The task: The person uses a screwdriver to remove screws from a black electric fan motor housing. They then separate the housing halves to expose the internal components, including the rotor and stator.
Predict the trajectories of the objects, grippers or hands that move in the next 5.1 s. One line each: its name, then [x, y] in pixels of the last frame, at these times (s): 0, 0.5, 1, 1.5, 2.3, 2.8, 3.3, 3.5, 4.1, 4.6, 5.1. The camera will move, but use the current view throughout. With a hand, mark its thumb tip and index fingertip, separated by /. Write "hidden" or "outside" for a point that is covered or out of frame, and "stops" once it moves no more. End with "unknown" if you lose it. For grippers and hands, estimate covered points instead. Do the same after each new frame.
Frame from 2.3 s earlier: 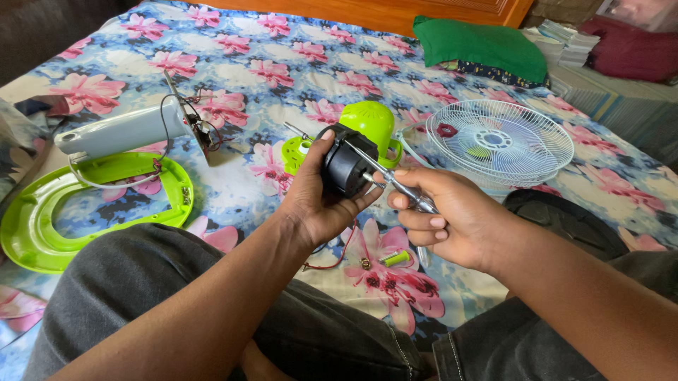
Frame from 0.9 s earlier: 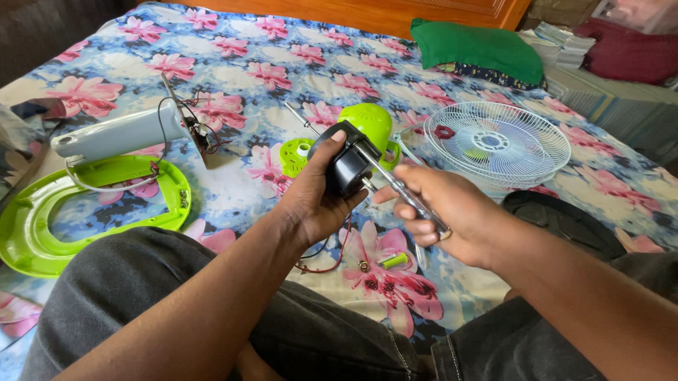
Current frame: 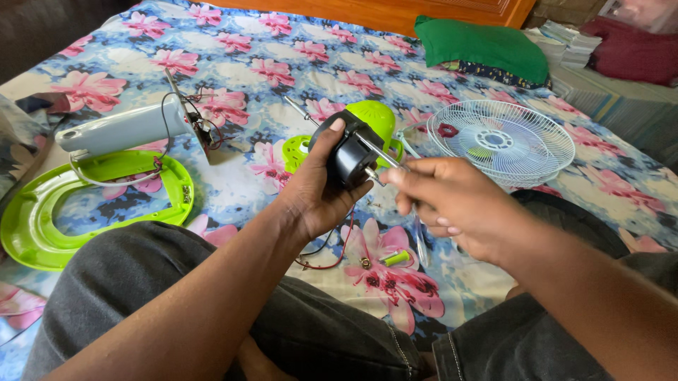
clear-handled screwdriver: [400, 168] [417, 176] [404, 172] [407, 170] [411, 188] [410, 181] [412, 179] [403, 175] [402, 174] [406, 179] [409, 185]
left hand: [336, 123]/[353, 139] [334, 125]/[358, 138] [335, 128]/[360, 144] [342, 129]/[357, 146] [345, 135]/[362, 149] [338, 132]/[357, 144] stops
right hand: [403, 179]/[397, 190] [417, 154]/[376, 176] [412, 160]/[390, 175] [407, 178]/[389, 162] [406, 173]/[387, 192] [423, 172]/[395, 176] [421, 159]/[376, 176] [405, 177]/[381, 185] [395, 181]/[396, 193] [400, 185]/[387, 194] [404, 174]/[386, 188]

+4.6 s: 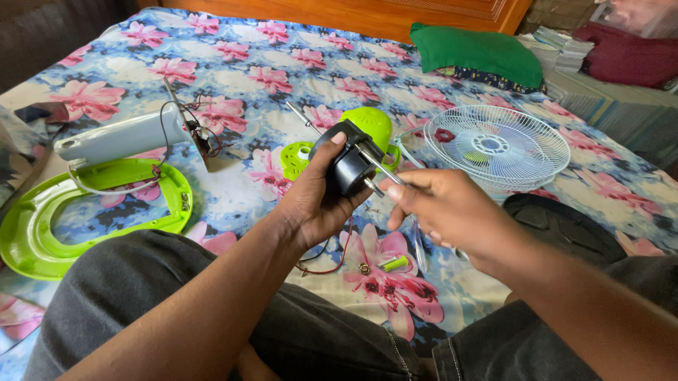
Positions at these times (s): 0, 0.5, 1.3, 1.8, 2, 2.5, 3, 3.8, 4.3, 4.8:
black fan motor: [346, 159] [345, 158] [363, 181] [337, 168] [342, 169] [347, 166] [339, 165] stops
clear-handled screwdriver: [404, 186] [407, 192] [437, 198] [391, 183] [389, 185] [399, 187] [392, 197] [400, 190] [396, 195] [400, 199]
left hand: [337, 138]/[355, 148] [335, 135]/[353, 145] [352, 155]/[368, 166] [310, 141]/[343, 150] [314, 142]/[350, 153] [328, 139]/[351, 152] [327, 137]/[345, 152] [328, 136]/[347, 152] [328, 138]/[345, 153] [333, 139]/[348, 154]
right hand: [398, 192]/[385, 201] [402, 181]/[384, 195] [414, 182]/[406, 190] [398, 184]/[381, 182] [397, 187]/[377, 183] [412, 180]/[373, 187] [399, 192]/[386, 210] [407, 186]/[395, 205] [404, 189]/[384, 206] [405, 198]/[395, 208]

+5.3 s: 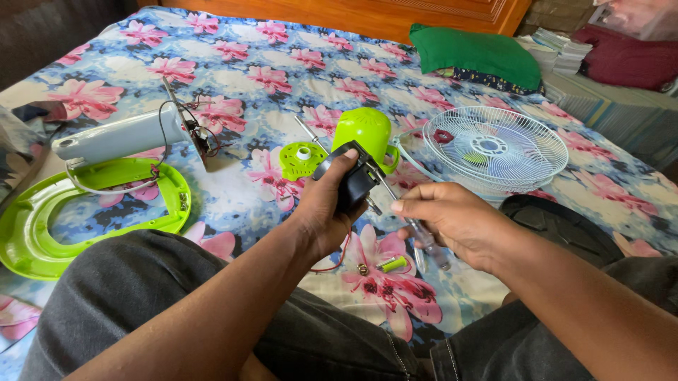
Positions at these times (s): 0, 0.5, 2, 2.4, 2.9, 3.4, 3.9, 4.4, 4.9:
black fan motor: [350, 178] [357, 186] [247, 127] [286, 143] [313, 137] [297, 137] [307, 129] [309, 151] [289, 147]
clear-handled screwdriver: [409, 217] [415, 234] hidden [457, 214] [455, 194] [425, 167] [430, 122] [436, 118] [440, 134]
left hand: [351, 154]/[350, 161] [367, 166]/[359, 165] [226, 100]/[247, 109] [260, 114]/[284, 125] [281, 116]/[305, 137] [253, 118]/[302, 117] [270, 118]/[311, 122] [265, 115]/[304, 116] [264, 143]/[312, 134]
right hand: [395, 206]/[398, 213] [395, 187]/[393, 217] [422, 250]/[431, 249] [433, 192]/[428, 186] [439, 182]/[428, 178] [423, 167]/[414, 169] [429, 133]/[413, 101] [439, 121]/[416, 132] [438, 150]/[432, 156]

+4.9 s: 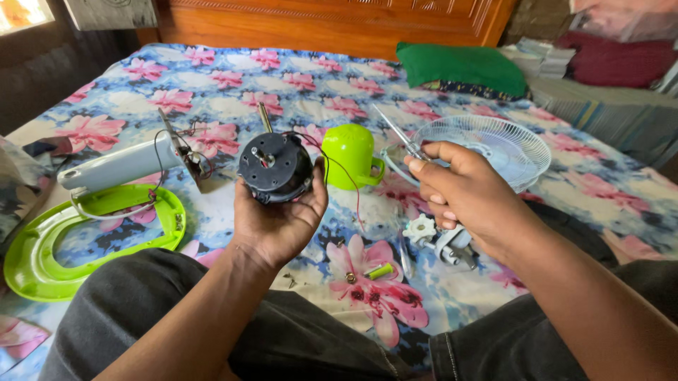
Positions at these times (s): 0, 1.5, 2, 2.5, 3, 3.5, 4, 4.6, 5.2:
black fan motor: [274, 166] [327, 194] [326, 194] [324, 194] [324, 196] [326, 193] [329, 190] [334, 194] [329, 196]
clear-handled screwdriver: [415, 150] [371, 212] [368, 212] [369, 214] [380, 222] [375, 216] [388, 215] [373, 222] [382, 220]
left hand: [250, 163]/[296, 153] [304, 162]/[326, 171] [302, 161]/[327, 169] [310, 161]/[329, 169] [317, 165]/[323, 168] [311, 162]/[331, 167] [312, 159]/[332, 163] [321, 165]/[337, 170] [318, 167]/[332, 170]
right hand: [413, 166]/[409, 172] [377, 215]/[363, 235] [379, 213]/[360, 232] [383, 218]/[365, 235] [387, 218]/[355, 241] [386, 207]/[353, 222] [394, 192]/[343, 209] [380, 218]/[355, 228] [391, 215]/[363, 220]

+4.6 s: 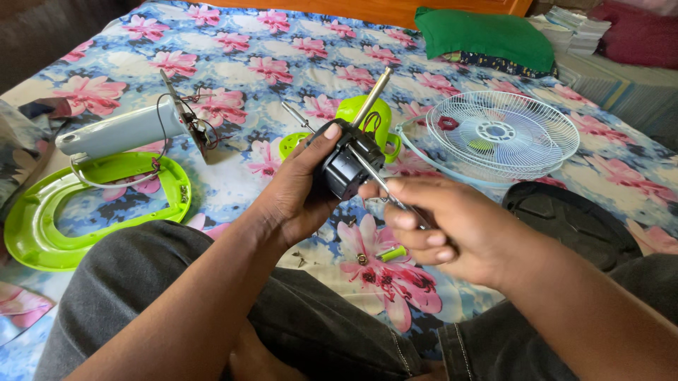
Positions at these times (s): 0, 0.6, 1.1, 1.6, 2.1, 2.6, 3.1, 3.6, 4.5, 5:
black fan motor: [345, 161] [339, 163] [345, 167] [343, 167] [341, 167] [341, 167] [340, 168] [340, 163] [339, 172] [337, 176]
clear-handled screwdriver: [388, 189] [395, 188] [392, 193] [398, 194] [402, 198] [395, 193] [392, 184] [394, 189] [391, 199] [399, 175]
left hand: [333, 129]/[349, 135] [329, 132]/[343, 137] [341, 134]/[351, 141] [335, 133]/[348, 141] [336, 136]/[347, 142] [337, 136]/[346, 142] [329, 134]/[341, 140] [329, 129]/[346, 137] [337, 142]/[347, 146] [321, 139]/[339, 148]
right hand: [396, 185]/[368, 196] [406, 183]/[375, 189] [394, 193]/[371, 206] [393, 184]/[369, 199] [402, 182]/[377, 196] [390, 196]/[370, 188] [388, 192]/[368, 174] [394, 193]/[373, 191] [398, 196]/[374, 201] [405, 185]/[388, 163]

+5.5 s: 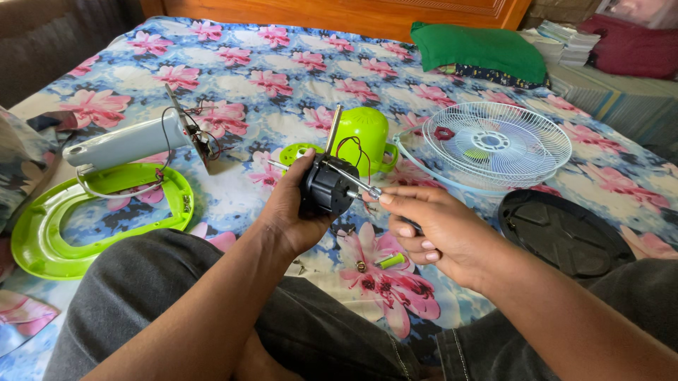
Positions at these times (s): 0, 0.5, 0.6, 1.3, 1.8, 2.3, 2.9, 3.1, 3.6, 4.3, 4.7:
black fan motor: [328, 185] [328, 181] [325, 181] [328, 179] [329, 181] [332, 182] [336, 186] [334, 183] [335, 190] [342, 200] [349, 207]
clear-handled screwdriver: [375, 192] [381, 198] [381, 189] [385, 196] [388, 200] [385, 200] [385, 205] [394, 207] [394, 209] [403, 236] [409, 254]
left hand: [309, 152]/[329, 162] [315, 146]/[332, 156] [315, 148]/[329, 157] [316, 145]/[329, 153] [317, 146]/[330, 155] [321, 147]/[332, 154] [330, 153]/[341, 160] [324, 149]/[339, 157] [326, 155]/[341, 163] [345, 169]/[350, 172] [356, 179]/[348, 178]
right hand: [385, 197]/[381, 207] [397, 198]/[369, 207] [390, 202]/[373, 199] [407, 180]/[369, 194] [399, 194]/[365, 207] [395, 194]/[364, 197] [379, 216]/[360, 195] [396, 193]/[359, 205] [392, 197]/[356, 206] [379, 222]/[387, 227] [376, 220]/[384, 226]

